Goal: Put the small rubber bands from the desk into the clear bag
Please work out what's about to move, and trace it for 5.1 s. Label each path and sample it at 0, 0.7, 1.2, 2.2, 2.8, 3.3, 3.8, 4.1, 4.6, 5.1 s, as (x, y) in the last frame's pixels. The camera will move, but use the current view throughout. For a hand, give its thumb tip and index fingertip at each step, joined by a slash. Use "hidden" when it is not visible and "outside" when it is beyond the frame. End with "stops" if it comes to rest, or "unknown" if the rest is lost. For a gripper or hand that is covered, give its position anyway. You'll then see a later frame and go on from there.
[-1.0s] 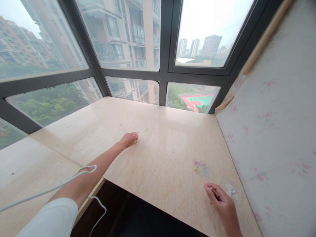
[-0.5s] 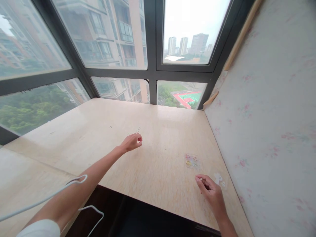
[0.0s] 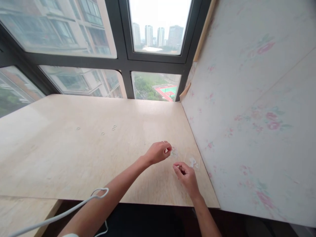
small dark rubber band: (114, 129) (114, 129) (114, 129) (124, 138) (172, 146) hidden hidden hidden hidden hidden
left hand: (168, 151)/(169, 152) (142, 152)/(145, 153) (126, 152)/(129, 152) (126, 150)/(129, 149) (126, 149)/(128, 149) (126, 149)/(128, 149) (126, 150)/(129, 150) (117, 144)/(120, 144) (95, 139)/(100, 137) (99, 136)/(102, 137)
right hand: (175, 167)/(173, 167) (173, 168)/(172, 169) (122, 144)/(124, 145) (124, 140)/(124, 140) (169, 146)/(171, 148) (175, 154)/(175, 156) (168, 172)/(168, 172) stops

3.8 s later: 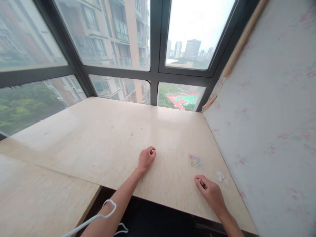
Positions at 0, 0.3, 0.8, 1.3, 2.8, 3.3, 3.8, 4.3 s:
small pale rubber band: (134, 133) (134, 133) (129, 136) (132, 133) (190, 144) (202, 156) hidden hidden
left hand: (154, 152)/(156, 151) (146, 145)/(148, 145) (127, 137)/(130, 136) (131, 135)/(132, 137) (190, 144)/(188, 143) (200, 155)/(202, 156) (171, 151)/(171, 154) (162, 161)/(165, 164)
right hand: (197, 180)/(195, 181) (198, 180)/(196, 181) (200, 180)/(198, 181) (199, 180)/(198, 181) (202, 177)/(199, 179) (203, 177)/(200, 178) (202, 178)/(200, 179) (159, 151)/(158, 151)

